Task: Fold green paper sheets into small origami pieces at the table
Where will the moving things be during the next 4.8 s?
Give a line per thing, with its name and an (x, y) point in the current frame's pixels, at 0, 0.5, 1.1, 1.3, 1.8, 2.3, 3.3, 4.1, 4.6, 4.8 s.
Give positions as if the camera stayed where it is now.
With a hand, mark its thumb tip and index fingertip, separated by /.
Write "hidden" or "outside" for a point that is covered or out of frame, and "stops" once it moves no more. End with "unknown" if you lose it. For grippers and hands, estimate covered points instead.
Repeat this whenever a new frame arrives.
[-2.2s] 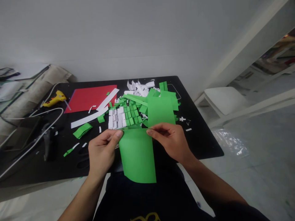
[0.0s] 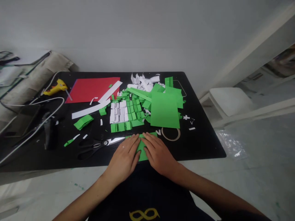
green paper sheet: (142, 147) (139, 148) (143, 147) (143, 147) (142, 147) (139, 148) (144, 147) (142, 147) (144, 132) (145, 127)
pleated green paper strip: (140, 109) (140, 109) (140, 109) (140, 109) (140, 109) (140, 109) (139, 109) (168, 108) stops
left hand: (139, 151)/(142, 139) (134, 150)/(137, 137) (134, 150)/(141, 139) (134, 149)/(140, 139) (134, 148)/(137, 139) (134, 148)/(137, 138) (134, 148)/(134, 139) (133, 145)/(131, 144) (140, 136)/(138, 135) (141, 138)/(139, 133)
right hand: (146, 148)/(140, 139) (146, 148)/(139, 140) (151, 147)/(147, 137) (152, 146)/(148, 137) (152, 147)/(148, 137) (142, 145)/(135, 140) (143, 115)/(137, 106) (157, 128)/(154, 124) (151, 126)/(153, 114) (152, 126)/(151, 120)

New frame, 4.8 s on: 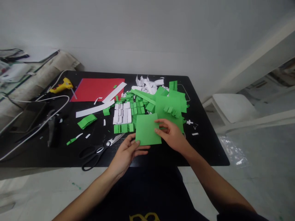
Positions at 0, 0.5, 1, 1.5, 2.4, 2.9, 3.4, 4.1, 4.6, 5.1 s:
green paper sheet: (148, 130) (144, 130) (143, 131) (142, 130) (142, 130) (143, 131) (146, 132) (145, 143) (148, 127) (149, 129)
left hand: (144, 140)/(141, 136) (138, 143)/(138, 137) (135, 143)/(137, 138) (134, 143)/(135, 138) (137, 144)/(137, 138) (139, 144)/(137, 138) (136, 141)/(135, 137) (135, 137)/(137, 135) (139, 138)/(135, 130) (138, 140)/(137, 132)
right hand: (155, 129)/(154, 123) (150, 131)/(147, 124) (149, 132)/(146, 125) (147, 133)/(145, 126) (149, 132)/(145, 126) (150, 132)/(146, 126) (154, 136)/(155, 122) (153, 137)/(154, 127) (155, 125)/(159, 113) (156, 126)/(159, 114)

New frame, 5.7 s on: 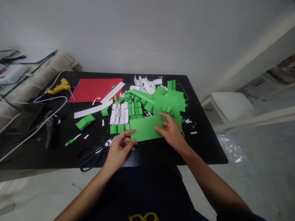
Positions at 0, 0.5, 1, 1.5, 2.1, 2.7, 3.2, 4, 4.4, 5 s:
green paper sheet: (147, 128) (147, 129) (146, 130) (146, 130) (146, 131) (146, 131) (146, 131) (148, 132) (147, 132) (147, 140)
left hand: (137, 140)/(136, 132) (135, 138)/(135, 133) (135, 139)/(134, 136) (135, 139)/(135, 137) (135, 138)/(135, 137) (133, 137)/(134, 137) (133, 137)/(134, 137) (135, 139)/(136, 136) (137, 143)/(134, 130) (138, 145)/(135, 138)
right hand: (155, 126)/(158, 114) (155, 127)/(156, 117) (155, 127)/(157, 116) (155, 127)/(158, 115) (155, 127)/(158, 116) (155, 127)/(158, 116) (155, 126)/(157, 116) (153, 146)/(154, 124) (153, 144)/(153, 126) (152, 144)/(152, 137)

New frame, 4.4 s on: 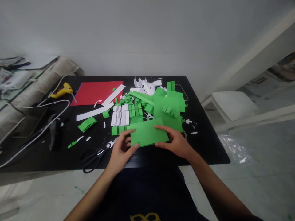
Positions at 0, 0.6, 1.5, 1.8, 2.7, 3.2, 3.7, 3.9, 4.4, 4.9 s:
green paper sheet: (148, 133) (148, 140) (144, 150) (145, 151) (146, 153) (144, 149) (144, 145) (145, 144) (144, 144) (139, 158)
left hand: (138, 144)/(134, 131) (139, 146)/(136, 140) (134, 141)/(134, 138) (135, 141)/(136, 138) (137, 144)/(139, 142) (139, 140)/(143, 135) (135, 139)/(139, 134) (134, 139)/(139, 134) (133, 140)/(136, 136) (140, 134)/(140, 135)
right hand: (154, 145)/(153, 127) (152, 145)/(153, 138) (150, 141)/(150, 136) (152, 140)/(150, 136) (153, 141)/(150, 138) (148, 136)/(147, 129) (150, 130)/(153, 126) (149, 129)/(151, 125) (147, 130)/(149, 126) (141, 137)/(142, 133)

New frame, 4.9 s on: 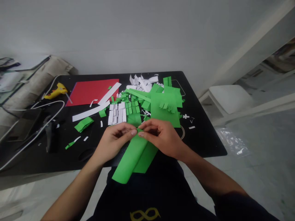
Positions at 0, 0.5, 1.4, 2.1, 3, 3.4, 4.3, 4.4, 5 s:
green paper sheet: (136, 155) (139, 169) (143, 161) (143, 151) (142, 151) (137, 134) (132, 148) (132, 147) (138, 151)
left hand: (137, 131)/(137, 133) (137, 139)/(138, 136) (137, 138)/(131, 145) (132, 134)/(131, 140) (136, 132)/(134, 137) (121, 125)/(120, 129) (136, 138)/(129, 125) (135, 138)/(129, 126) (132, 132)/(130, 135)
right hand: (137, 135)/(138, 130) (136, 146)/(136, 129) (141, 142)/(141, 130) (142, 136)/(146, 125) (138, 145)/(141, 129) (149, 141)/(150, 128) (139, 138)/(142, 130) (139, 137)/(143, 130) (139, 137)/(141, 132)

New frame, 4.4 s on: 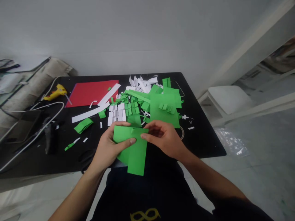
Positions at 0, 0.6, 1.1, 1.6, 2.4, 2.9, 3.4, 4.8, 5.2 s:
green paper sheet: (132, 148) (137, 152) (138, 151) (136, 152) (138, 150) (138, 150) (138, 150) (138, 150) (140, 147)
left hand: (135, 139)/(128, 127) (132, 133)/(130, 136) (131, 133)/(129, 135) (132, 134)/(130, 138) (138, 147)/(140, 140) (140, 150)/(141, 140) (139, 151)/(142, 139) (138, 150)/(142, 139) (139, 145)/(143, 137)
right hand: (139, 138)/(143, 131) (138, 138)/(141, 133) (139, 133)/(140, 133) (140, 132)/(142, 134) (143, 132)/(143, 134) (147, 138)/(142, 138) (149, 141)/(141, 138) (147, 145)/(141, 140) (145, 142)/(143, 136)

